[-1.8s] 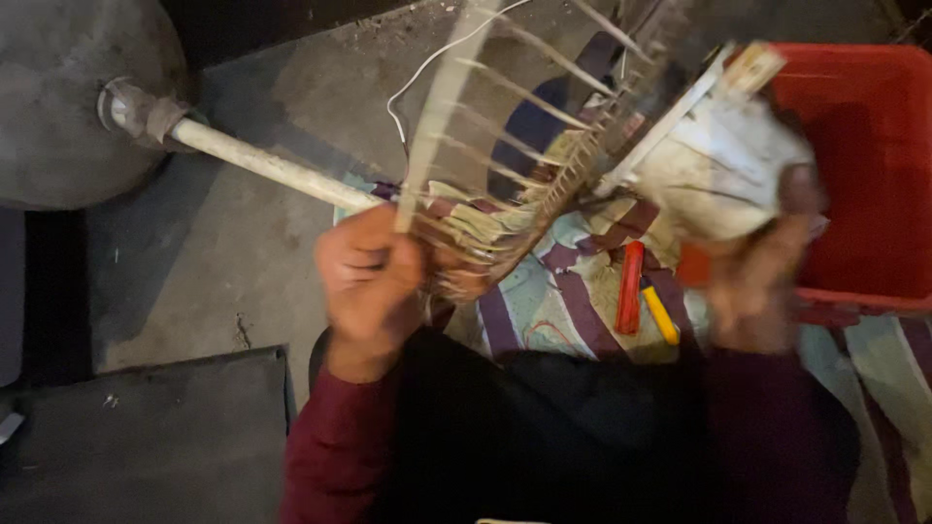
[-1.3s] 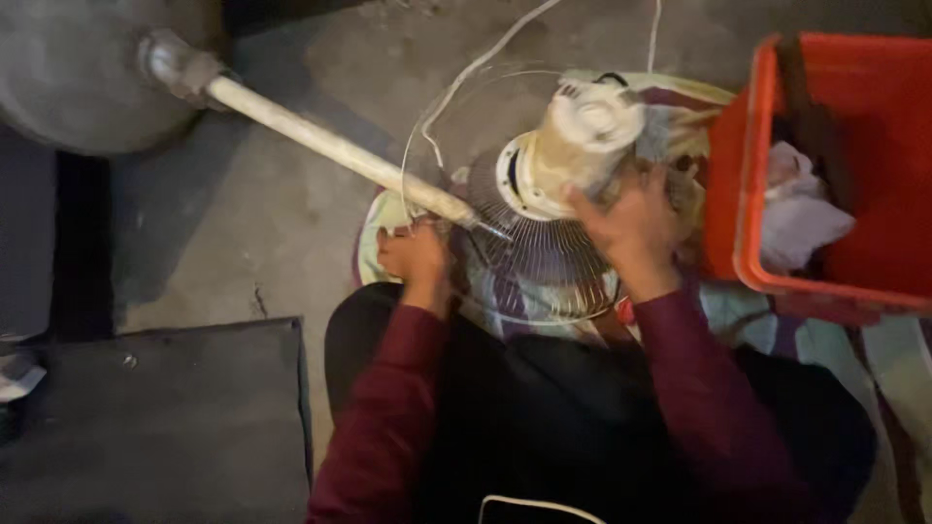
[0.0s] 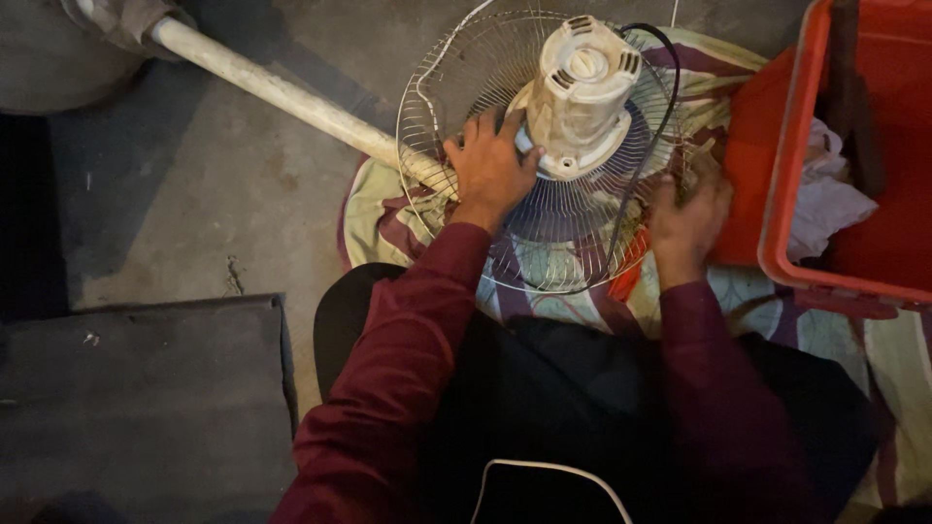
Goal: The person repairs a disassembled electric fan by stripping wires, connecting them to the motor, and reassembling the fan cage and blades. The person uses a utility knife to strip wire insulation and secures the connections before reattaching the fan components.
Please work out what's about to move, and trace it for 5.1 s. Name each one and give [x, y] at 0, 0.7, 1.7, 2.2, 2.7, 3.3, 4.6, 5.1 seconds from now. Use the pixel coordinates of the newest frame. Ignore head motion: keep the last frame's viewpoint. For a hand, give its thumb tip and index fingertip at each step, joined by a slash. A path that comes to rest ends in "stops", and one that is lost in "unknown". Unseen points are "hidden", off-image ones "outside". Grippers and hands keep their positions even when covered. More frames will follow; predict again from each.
white fan motor with wire cage: [565, 128] [565, 130] [570, 127] [574, 128] [571, 128] [566, 109] [562, 121] [566, 112]
left hand: [539, 155]/[517, 110] [537, 156]/[521, 88] [554, 153]/[520, 100] [627, 323]/[630, 230] [588, 272]/[613, 207] [567, 275]/[615, 205] [583, 264]/[587, 218] [459, 172]/[390, 187]
right hand: [665, 178]/[699, 156] [695, 179]/[685, 176] [665, 241]/[673, 248] [662, 252]/[655, 248] [642, 244]/[629, 233] [565, 257]/[575, 226] [596, 155]/[587, 143] [592, 154]/[581, 149]

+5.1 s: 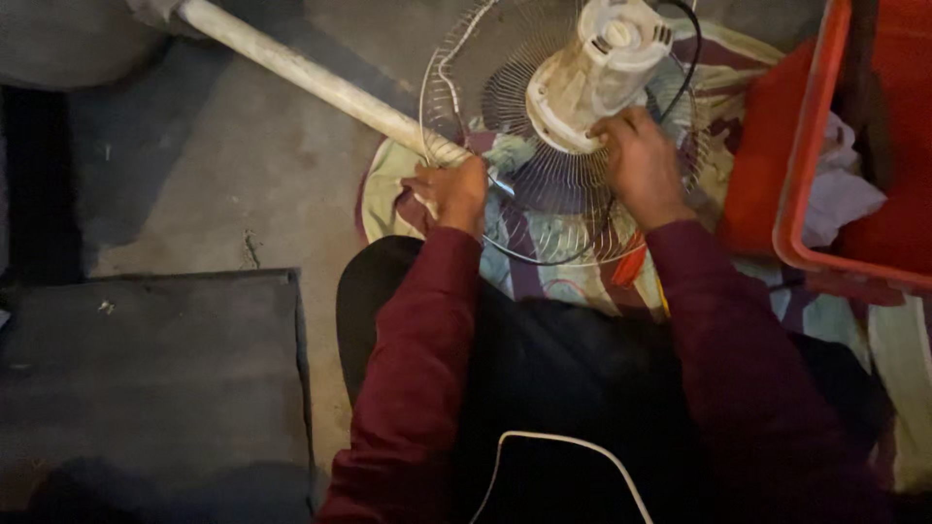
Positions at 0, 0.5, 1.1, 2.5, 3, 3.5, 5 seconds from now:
white fan motor with wire cage: [580, 102] [588, 98] [595, 87] [594, 87] [593, 87] [598, 84] [622, 70]
left hand: [473, 157]/[405, 170] [445, 161]/[430, 169] [457, 167]/[451, 169] [463, 166]/[467, 157] [463, 165]/[469, 158] [466, 161]/[471, 157] [509, 127]/[494, 136]
right hand: [607, 138]/[596, 133] [597, 148]/[591, 129] [612, 105]/[628, 101] [612, 117]/[619, 112] [613, 121]/[620, 111] [611, 119]/[615, 112] [651, 104]/[653, 99]

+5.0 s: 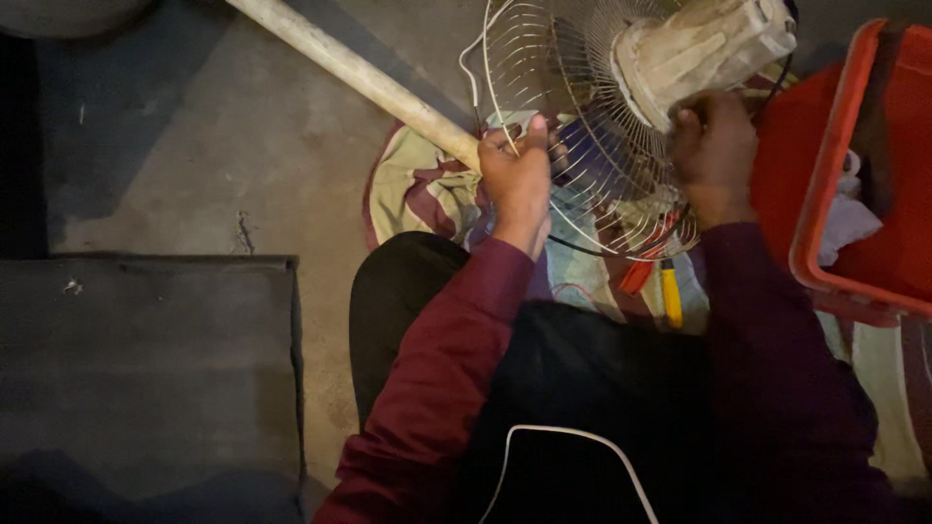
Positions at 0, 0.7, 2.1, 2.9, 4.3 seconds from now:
white fan motor with wire cage: [658, 76] [669, 68] [799, 88] [637, 81] [645, 87]
left hand: [540, 122]/[520, 129] [563, 121]/[533, 119] [734, 66]/[736, 2] [502, 113]/[512, 129] [513, 115]/[519, 122]
right hand: [686, 114]/[687, 109] [678, 112]/[684, 107] [782, 91]/[774, 86] [647, 146]/[651, 118] [561, 280]/[558, 264]

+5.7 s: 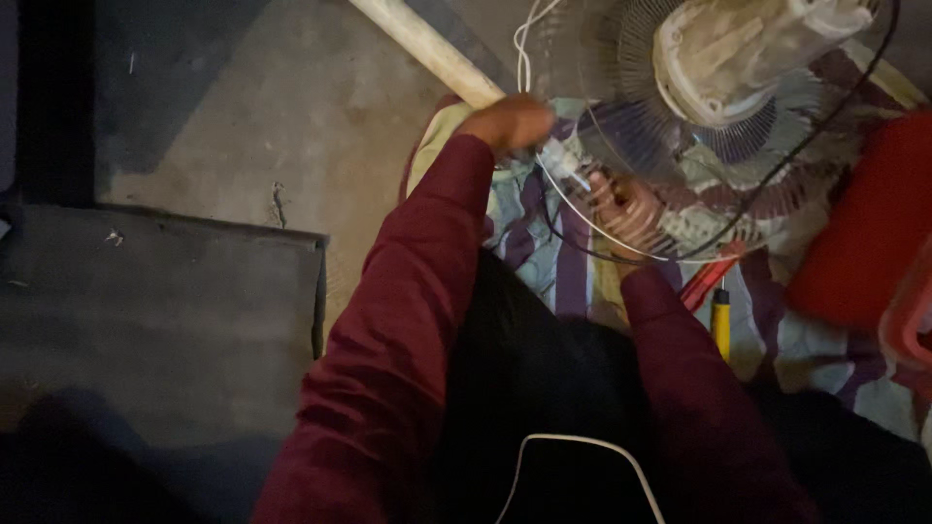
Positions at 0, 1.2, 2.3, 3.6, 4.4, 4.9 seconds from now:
white fan motor with wire cage: [714, 65] [688, 75] stops
small screws with washers: hidden hidden hidden [568, 219] [669, 286] [654, 289]
small metal screw: hidden hidden [470, 154] [454, 157] [631, 273] hidden
left hand: [551, 123]/[542, 133] [471, 180]/[469, 152] [467, 169]/[465, 149] [460, 156]/[458, 145] [633, 303]/[602, 293] [607, 296]/[603, 282]
right hand: [589, 186]/[610, 185] [494, 180]/[480, 147] [477, 169]/[485, 153] [567, 223]/[565, 213] [675, 269]/[658, 268] [660, 281]/[644, 280]

